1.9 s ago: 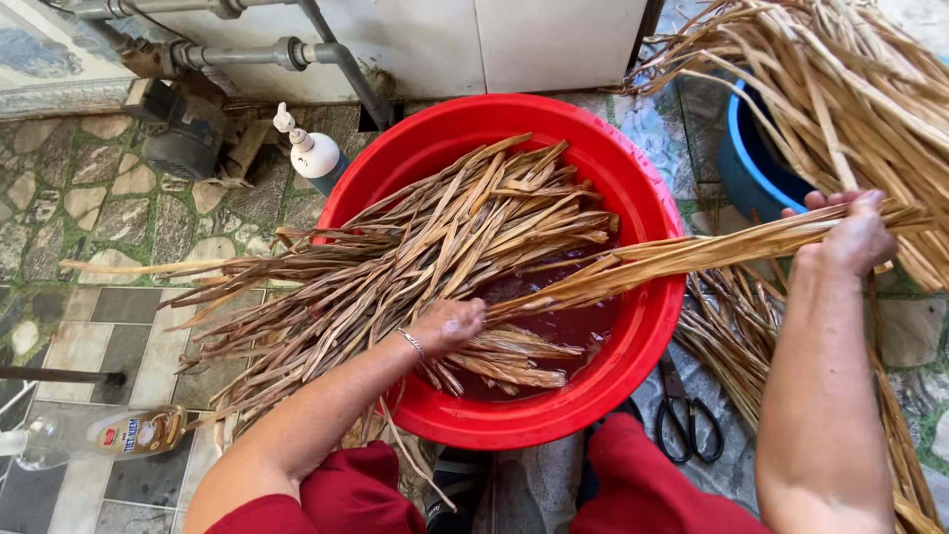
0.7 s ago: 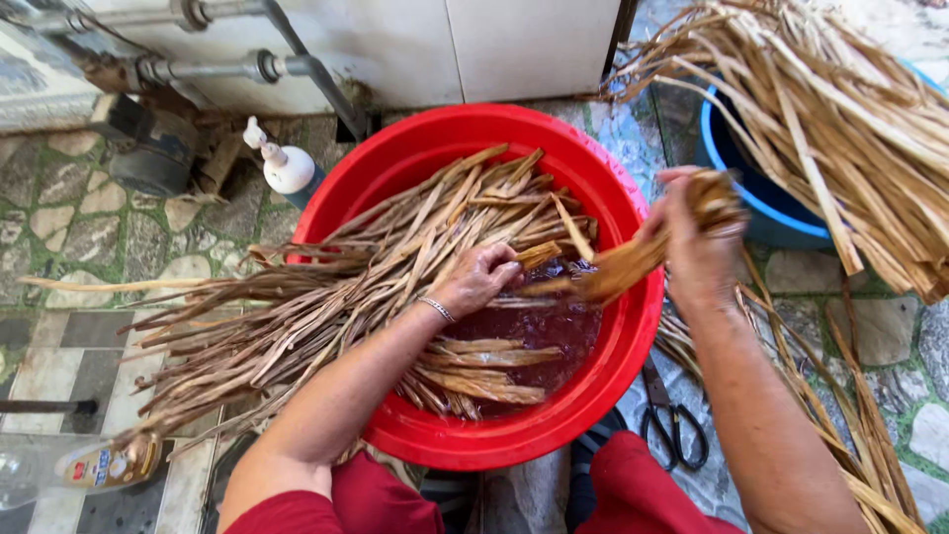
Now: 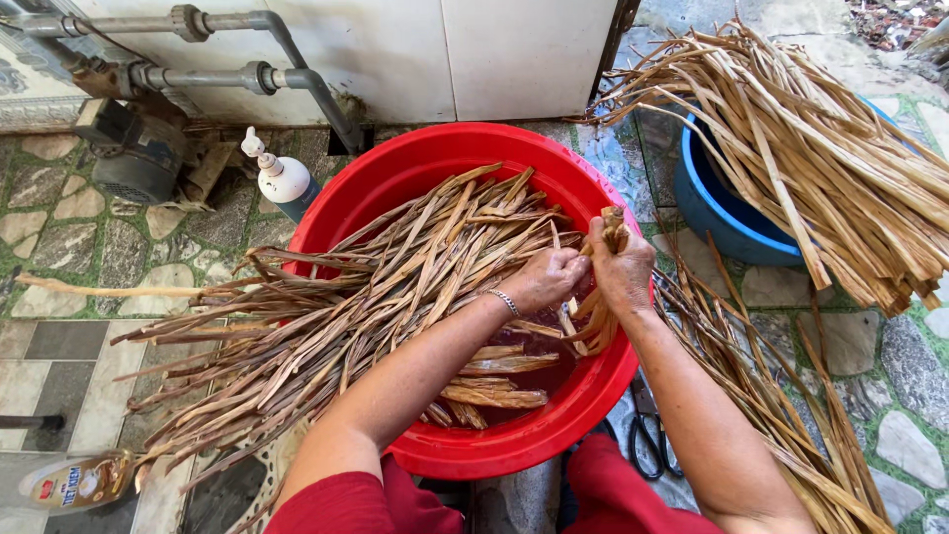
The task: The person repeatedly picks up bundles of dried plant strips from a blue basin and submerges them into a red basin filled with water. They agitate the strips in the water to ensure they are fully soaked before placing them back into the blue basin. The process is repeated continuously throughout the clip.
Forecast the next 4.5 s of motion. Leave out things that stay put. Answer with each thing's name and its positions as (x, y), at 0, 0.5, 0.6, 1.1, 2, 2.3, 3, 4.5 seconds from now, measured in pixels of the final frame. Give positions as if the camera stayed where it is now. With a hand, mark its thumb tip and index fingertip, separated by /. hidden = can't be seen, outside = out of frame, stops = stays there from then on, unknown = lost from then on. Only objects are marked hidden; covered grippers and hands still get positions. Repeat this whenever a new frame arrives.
thick bundle of dried plant strips: (605, 289) (648, 275) (654, 275) (696, 277) (609, 283) (588, 290) (651, 273) (607, 283)
left hand: (585, 264)/(579, 282) (559, 315)/(553, 325) (552, 321)/(546, 330) (500, 337)/(492, 345) (504, 338)/(498, 340) (550, 264)/(555, 271) (573, 310)/(568, 308) (525, 325)/(530, 323)
right hand: (595, 221)/(594, 237) (718, 202)/(708, 213) (744, 201)/(735, 210) (848, 213)/(842, 221) (609, 223)/(617, 213) (581, 238)/(571, 232) (718, 209)/(707, 216) (617, 227)/(620, 223)

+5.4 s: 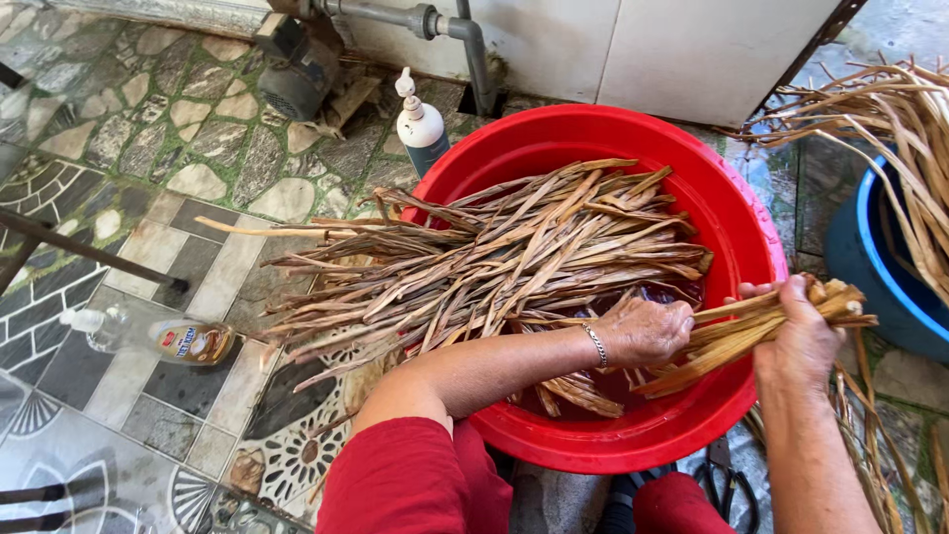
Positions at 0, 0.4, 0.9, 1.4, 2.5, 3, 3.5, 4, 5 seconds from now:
thick bundle of dried plant strips: (734, 334) (757, 328) (809, 323) (802, 333) (802, 339) (795, 335) (764, 340) (749, 351) (722, 340)
large loose heap of dried plant strips: (497, 260) (497, 260) (497, 260) (499, 251) (552, 200) (562, 244) (562, 245) (547, 251) (547, 251)
left hand: (688, 321)/(676, 319) (602, 334)/(592, 335) (504, 345)/(510, 341) (429, 319)/(457, 215) (490, 230)/(462, 170) (502, 278)/(495, 262) (505, 295)/(489, 270) (381, 211)/(363, 229) (667, 329)/(673, 334)
right hand: (802, 275)/(803, 279) (945, 291)/(917, 299) outside outside outside/(935, 328) (875, 291)/(880, 302) (809, 298)/(819, 296) (791, 303)/(801, 303) (802, 280)/(779, 262)

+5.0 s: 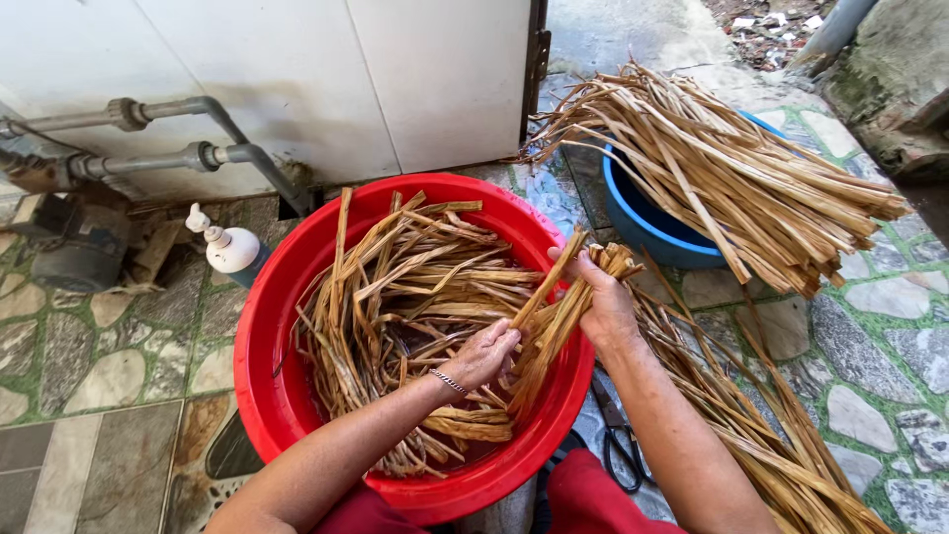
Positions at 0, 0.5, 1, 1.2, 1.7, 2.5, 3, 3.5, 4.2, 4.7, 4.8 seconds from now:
thick bundle of dried plant strips: (556, 323) (584, 317) (585, 319) (583, 317) (586, 301) (605, 286) (645, 246) (590, 257) (514, 370) (649, 219) (677, 210)
left hand: (518, 334)/(527, 336) (576, 279)/(573, 284) (576, 284)/(571, 285) (575, 277)/(571, 280) (591, 275)/(574, 287) (551, 367)/(544, 373) (483, 379)/(480, 393) (468, 376)/(448, 317) (468, 399)/(472, 369) (419, 344)/(423, 336) (423, 348)/(425, 339)
right hand: (581, 254)/(563, 248) (596, 255)/(577, 246) (586, 261)/(575, 254) (591, 260)/(570, 250) (596, 241)/(591, 246) (682, 183)/(680, 186) (797, 131)/(796, 136) (663, 158)/(671, 159) (497, 363)/(495, 353) (777, 132)/(771, 127) (813, 161)/(816, 149)

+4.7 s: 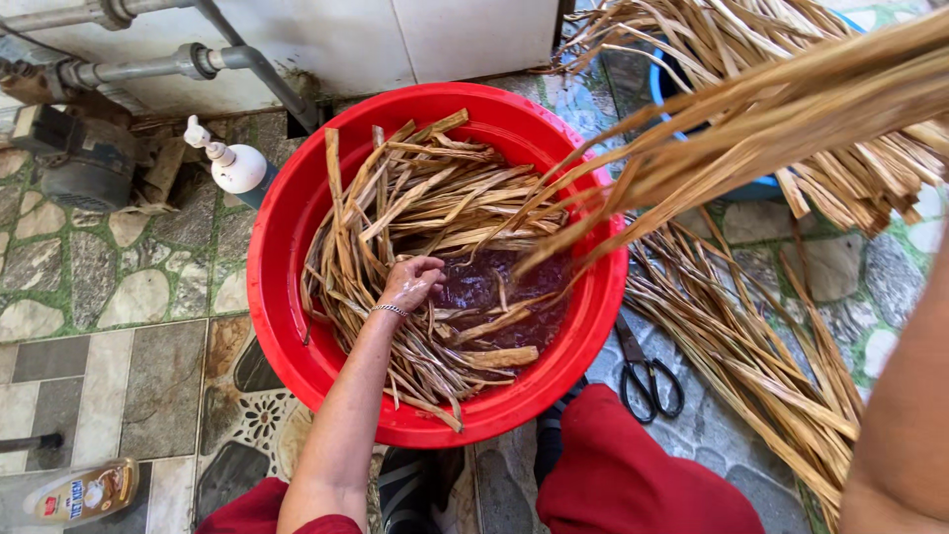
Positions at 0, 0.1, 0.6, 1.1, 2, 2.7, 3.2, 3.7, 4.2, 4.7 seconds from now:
thick bundle of dried plant strips: (741, 133) (789, 120) outside outside (793, 379) (793, 379) (793, 379) (793, 379) (793, 379) hidden
large loose heap of dried plant strips: (400, 237) (400, 237) (406, 235) (391, 200) (393, 248) stops
thin bunch of dried plant strips: hidden hidden hidden hidden hidden hidden (554, 249) (575, 258) (569, 237) (624, 275)
left hand: (439, 272)/(443, 263) (443, 275)/(445, 267) (515, 367)/(510, 294) (419, 359)/(430, 340) (464, 247)/(466, 234) (502, 328)/(511, 312) (540, 265)/(551, 270) (555, 258)/(537, 227) (570, 244)/(570, 244) (609, 294)/(595, 298)
right hand: outside outside outside outside (876, 432)/(905, 447) (640, 312)/(640, 301) (575, 255)/(565, 245) (595, 242)/(595, 239) (583, 220)/(559, 222) (689, 173)/(684, 180)

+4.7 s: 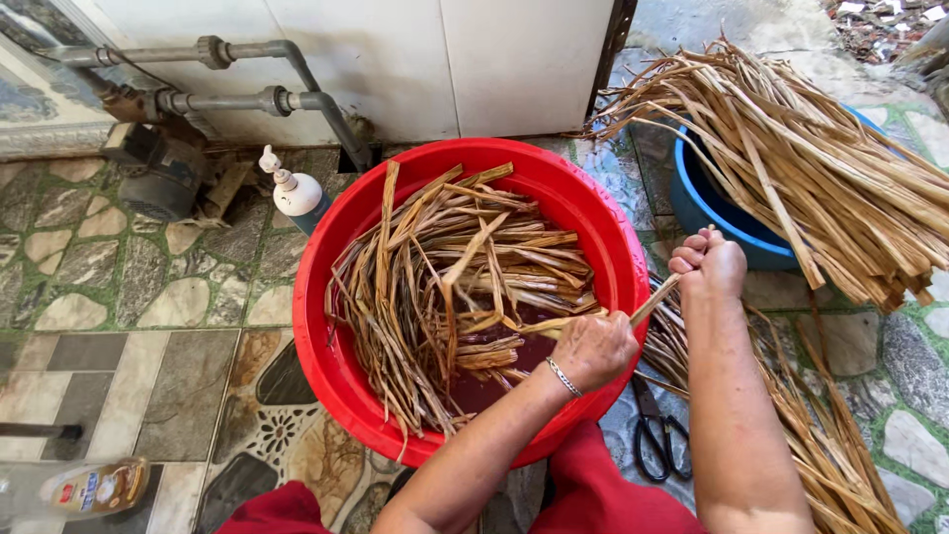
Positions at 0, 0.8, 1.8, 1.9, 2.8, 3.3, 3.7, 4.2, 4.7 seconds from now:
thin bunch of dried plant strips: (641, 314) (689, 313) (591, 341) (582, 333) (633, 292) (634, 306) (606, 325) (601, 328) (575, 342)
left hand: (627, 327)/(613, 331) (504, 372)/(500, 368) (527, 293)/(528, 300) (541, 299)/(543, 305) (581, 340)/(572, 341) (486, 374)/(470, 378) (520, 284)/(533, 269) (564, 299)/(567, 307) (517, 285)/(503, 269)
right hand: (704, 229)/(699, 235) (918, 191)/(903, 198) (581, 283)/(577, 286) (578, 283)/(570, 287) (717, 205)/(705, 211) (805, 192)/(782, 200) (623, 240)/(622, 244) (609, 268)/(597, 267) (557, 320)/(548, 324)

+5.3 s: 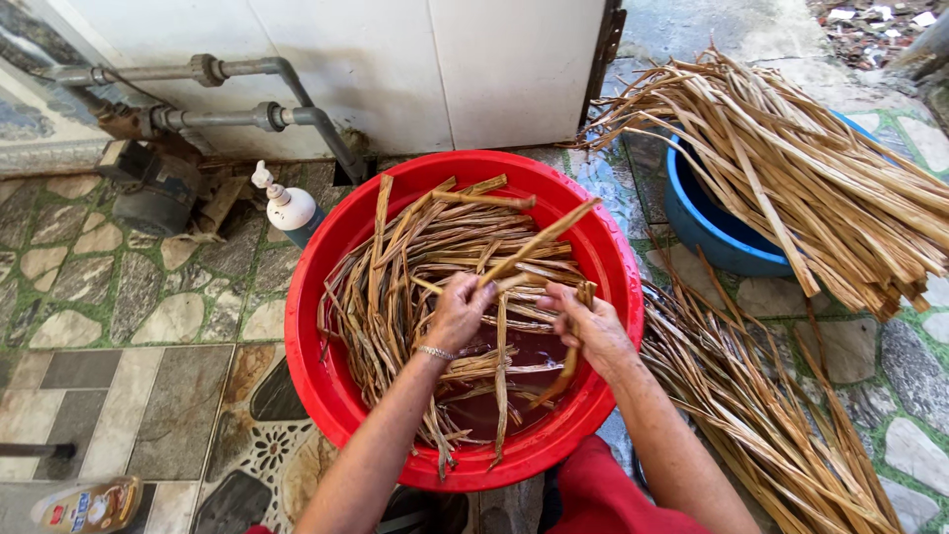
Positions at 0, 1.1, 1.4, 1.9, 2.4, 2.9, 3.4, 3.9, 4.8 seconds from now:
thin bunch of dried plant strips: (572, 344) (594, 295) (617, 301) (631, 312) (588, 322) (583, 309) (599, 274) (648, 285) (630, 303)
left hand: (492, 287)/(493, 298) (588, 298)/(580, 304) (575, 339)/(567, 344) (494, 401)/(488, 403) (502, 265)/(502, 249) (548, 314)/(552, 317) (598, 275)/(590, 279) (585, 347)/(577, 348) (466, 404)/(461, 402)
right hand: (567, 293)/(551, 291) (612, 255)/(595, 260) (697, 226)/(680, 229) (807, 219)/(786, 223) (587, 256)/(590, 261) (591, 253)/(581, 250) (617, 233)/(600, 240) (756, 199)/(747, 202) (821, 192)/(804, 197)

